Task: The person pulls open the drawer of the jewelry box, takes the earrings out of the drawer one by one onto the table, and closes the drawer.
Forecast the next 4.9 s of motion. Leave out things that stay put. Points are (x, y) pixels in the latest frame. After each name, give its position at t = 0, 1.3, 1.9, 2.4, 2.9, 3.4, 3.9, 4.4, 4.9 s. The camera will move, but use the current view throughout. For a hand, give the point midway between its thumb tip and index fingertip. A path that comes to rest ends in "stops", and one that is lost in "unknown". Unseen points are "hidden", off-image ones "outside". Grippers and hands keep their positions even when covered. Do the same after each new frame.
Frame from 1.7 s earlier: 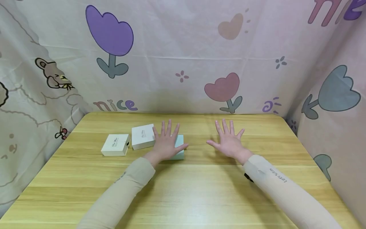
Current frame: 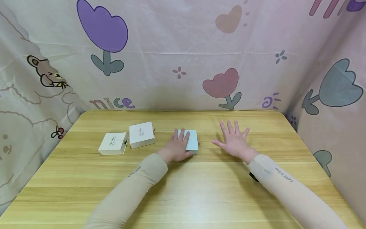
light blue jewelry box: (188, 141) (193, 142) (193, 142) (193, 141) (193, 141) (193, 141) (194, 142) stops
right hand: (214, 132) (207, 135) (202, 139) (201, 141) (204, 141) (205, 143) (210, 142) (214, 143) (217, 145)

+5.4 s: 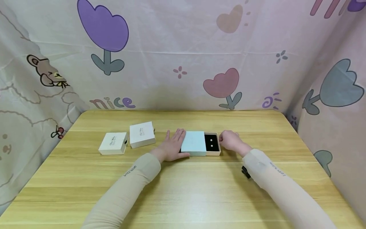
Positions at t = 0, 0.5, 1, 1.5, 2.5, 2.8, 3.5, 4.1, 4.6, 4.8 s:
pearl earring: (211, 140) (211, 140) (211, 140) (211, 140) (211, 138) (211, 138) (211, 138) (214, 132) (222, 124) (221, 126)
right hand: (219, 145) (221, 144) (223, 143) (215, 136) (210, 143) (211, 142) (213, 143) (213, 133) (221, 124) (221, 127)

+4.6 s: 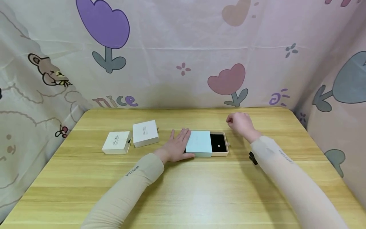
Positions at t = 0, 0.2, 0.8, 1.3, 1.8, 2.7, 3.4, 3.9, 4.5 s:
pearl earring: (218, 146) (218, 146) (218, 146) (218, 146) (218, 146) (217, 146) hidden hidden (226, 126)
right hand: (226, 123) (226, 126) (226, 128) (227, 125) (229, 123) (215, 149) (218, 147) (218, 147) (225, 127)

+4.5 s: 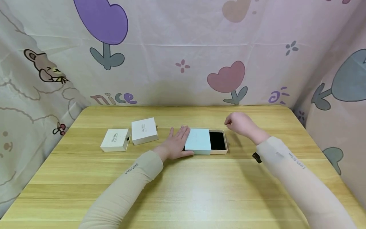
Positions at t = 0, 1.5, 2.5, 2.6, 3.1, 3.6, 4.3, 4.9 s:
pearl earring: (225, 124) (231, 125) stops
right hand: (224, 125) (230, 125) (237, 130) (237, 130) (227, 133) (221, 140) unknown

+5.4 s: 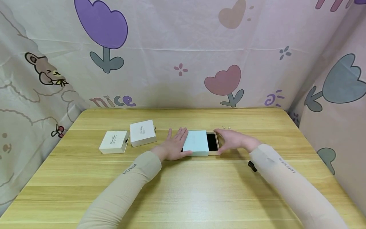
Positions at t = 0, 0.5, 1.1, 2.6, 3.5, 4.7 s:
light blue jewelry box: (198, 142) (198, 142) (197, 142) (197, 143) (198, 138) (197, 124)

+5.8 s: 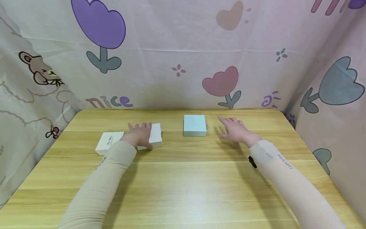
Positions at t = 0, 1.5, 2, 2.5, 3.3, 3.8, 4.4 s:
white jewelry box: (150, 135) (166, 140) (167, 140) (176, 143) (187, 144) (186, 145) (191, 144)
left hand: (146, 136) (159, 140) (159, 140) (168, 144) (179, 144) (177, 144) (182, 145)
right hand: (216, 126) (218, 133) (218, 134) unknown

